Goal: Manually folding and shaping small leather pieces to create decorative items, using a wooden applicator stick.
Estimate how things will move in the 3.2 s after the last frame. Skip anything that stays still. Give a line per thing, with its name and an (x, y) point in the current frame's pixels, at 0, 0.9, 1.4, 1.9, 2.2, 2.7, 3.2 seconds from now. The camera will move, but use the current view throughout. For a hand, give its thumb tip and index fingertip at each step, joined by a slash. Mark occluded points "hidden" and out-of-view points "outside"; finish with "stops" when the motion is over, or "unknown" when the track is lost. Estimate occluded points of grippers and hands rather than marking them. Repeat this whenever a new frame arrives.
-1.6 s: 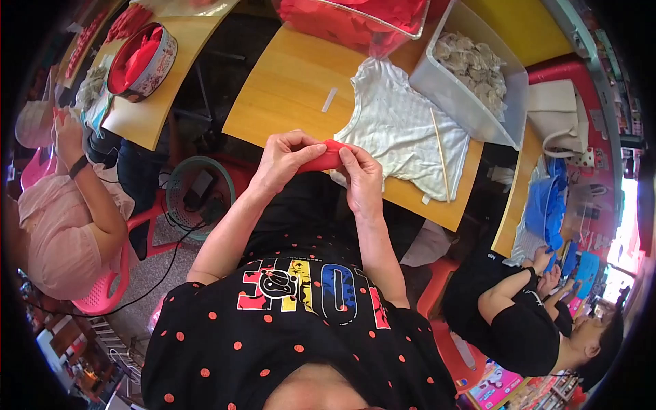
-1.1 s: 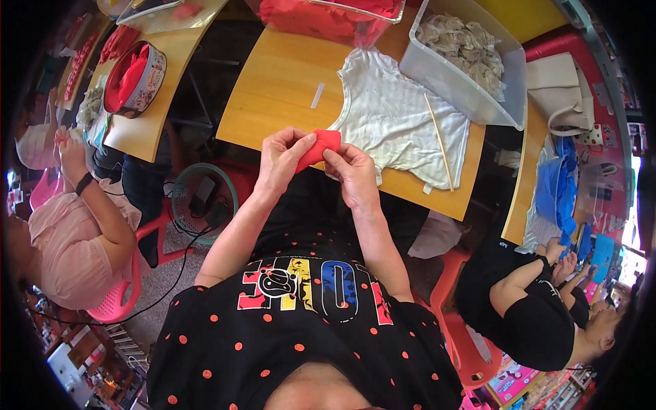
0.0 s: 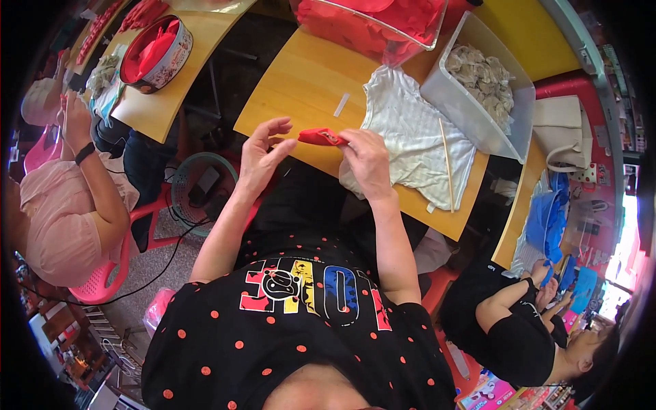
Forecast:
red leather piece: (323, 137) (340, 157) (368, 170) (368, 185) (369, 187) (397, 222) (399, 230)
left hand: (293, 140)/(287, 120) (327, 155)/(331, 149) (347, 154)/(351, 158) (356, 164)/(357, 171) (369, 199)/(370, 190) (392, 227)/(389, 222) (391, 240)/(391, 237)
right hand: (343, 145)/(345, 135) (337, 162)/(340, 156) (373, 169)/(373, 167) (371, 190)/(368, 183) (375, 197)/(375, 188) (404, 216)/(399, 209) (401, 235)/(401, 227)

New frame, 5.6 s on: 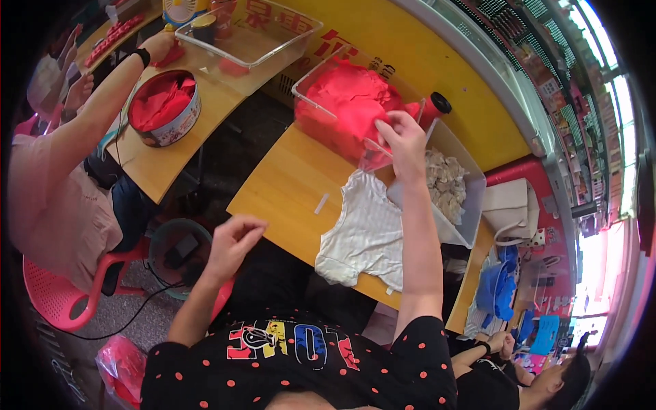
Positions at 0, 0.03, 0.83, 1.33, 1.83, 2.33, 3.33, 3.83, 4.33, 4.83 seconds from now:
red leather piece: (361, 116) (358, 131) (361, 243) (346, 251) (348, 251) (339, 246) (323, 260) (318, 247) stops
left hand: (266, 235)/(269, 230) (266, 228)/(268, 221) (352, 251)/(346, 248) (347, 263)/(345, 262) (338, 256)/(343, 245) (333, 244)/(336, 242) (332, 250)/(333, 251) (322, 237)/(323, 236) (323, 239)/(325, 234) (325, 241)/(328, 239)
right hand: (380, 121)/(381, 120) (383, 133)/(382, 130) (366, 258)/(367, 248) (351, 258)/(348, 258) (344, 255)/(345, 257) (349, 251)/(350, 248) (330, 259)/(331, 260) (327, 259)/(337, 249) (326, 254)/(330, 253) (318, 259)/(322, 258)

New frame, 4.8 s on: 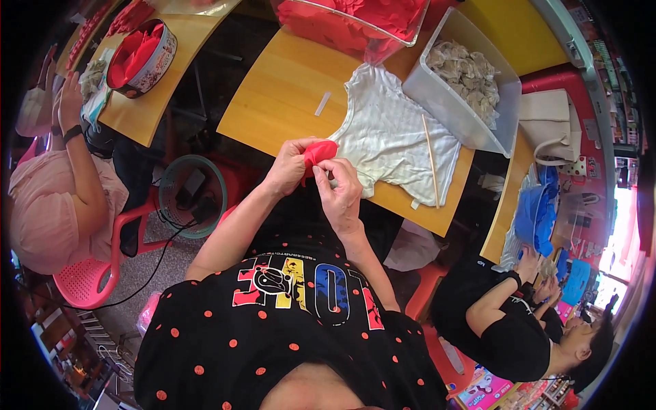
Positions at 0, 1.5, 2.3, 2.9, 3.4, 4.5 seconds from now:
red leather piece: (319, 156) (340, 161) (356, 154) (351, 151) (346, 142) (345, 152)
left hand: (326, 148)/(330, 145) (339, 155)/(343, 154) (351, 156)/(350, 155) (345, 148)/(348, 143) (340, 159)/(344, 151) (337, 155)/(342, 147)
right hand: (319, 169)/(323, 167) (346, 161)/(351, 159) (355, 163)/(359, 159) (346, 165)/(349, 160) (342, 167)/(355, 154) (347, 162)/(343, 155)

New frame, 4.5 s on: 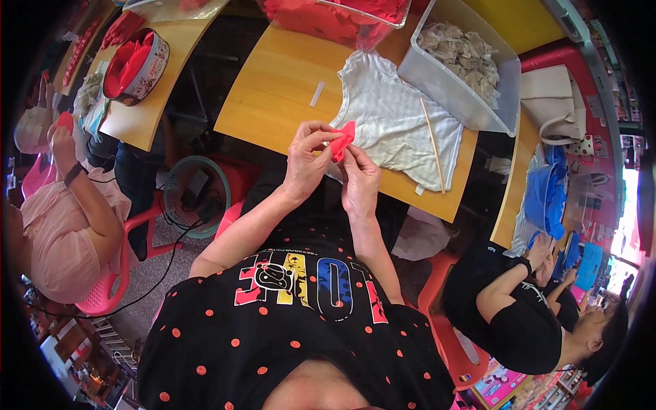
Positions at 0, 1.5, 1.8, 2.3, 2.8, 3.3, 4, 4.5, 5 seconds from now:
red leather piece: (342, 140) (338, 135) (336, 136) (332, 136) (324, 145) (322, 142) (321, 146) (324, 145) (329, 145)
left hand: (335, 144)/(339, 135) (333, 147)/(339, 136) (328, 146)/(335, 134) (327, 141)/(332, 133) (332, 140)/(333, 133) (328, 139)/(326, 131) (328, 145)/(330, 141) (331, 140)/(325, 135) (336, 146)/(338, 137)
right hand: (346, 151)/(341, 144) (330, 155)/(334, 150) (332, 153)/(339, 146) (330, 151)/(332, 149) (335, 150)/(339, 142) (330, 149)/(335, 146) (329, 154)/(333, 151) (334, 152)/(337, 150) (337, 153)/(340, 149)

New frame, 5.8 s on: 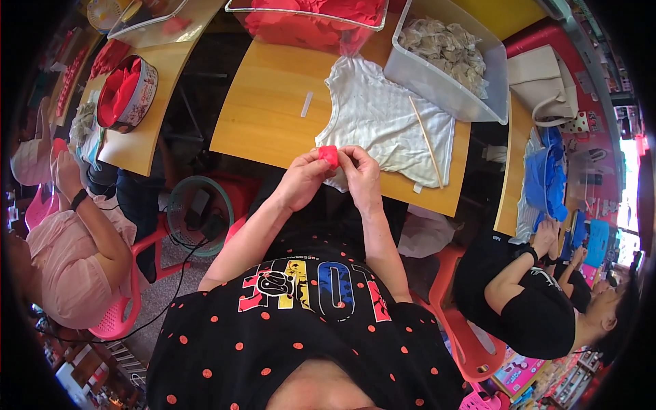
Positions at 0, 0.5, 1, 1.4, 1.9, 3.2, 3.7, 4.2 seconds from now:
red leather piece: (328, 156) (334, 156) (328, 150) (333, 150) (348, 142) (327, 152) (322, 167) (329, 151)
left hand: (328, 158)/(336, 155) (327, 155)/(335, 156) (325, 151)/(334, 163) (330, 149)/(333, 159) (335, 147)/(334, 152) (323, 141)/(326, 148) (327, 161)/(327, 163) (323, 151)/(320, 143)
right hand: (338, 154)/(338, 154) (339, 152)/(341, 149) (348, 155)/(345, 148) (346, 159)/(346, 153) (358, 155)/(357, 149) (334, 153)/(342, 141) (336, 165)/(333, 163) (339, 161)/(335, 161)

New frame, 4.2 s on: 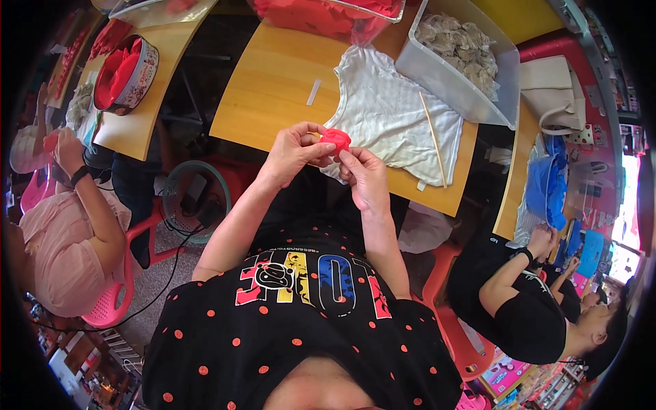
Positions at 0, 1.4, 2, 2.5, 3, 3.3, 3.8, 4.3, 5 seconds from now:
red leather piece: (335, 142) (323, 145) (319, 142) (326, 141) (326, 137) (310, 123) (310, 117) (324, 130) (318, 134)
thin wooden stick: (434, 138) (434, 138) (434, 138) (434, 138) (434, 138) (435, 137) (362, 157) (347, 164) (346, 162)
left hand: (330, 142)/(327, 133) (319, 143)/(330, 139) (315, 135)/(321, 134) (321, 139)/(326, 136) (316, 139)/(319, 135) (297, 116)/(304, 112) (300, 108)/(306, 109) (322, 129)/(327, 130) (309, 120)/(321, 124)
right hand: (345, 153)/(341, 153) (338, 152)/(329, 143) (339, 155)/(325, 148) (348, 148)/(341, 151) (358, 149)/(340, 143) (431, 143)/(441, 135) (379, 172)/(377, 163) (349, 166)/(346, 160) (349, 163)/(347, 158)

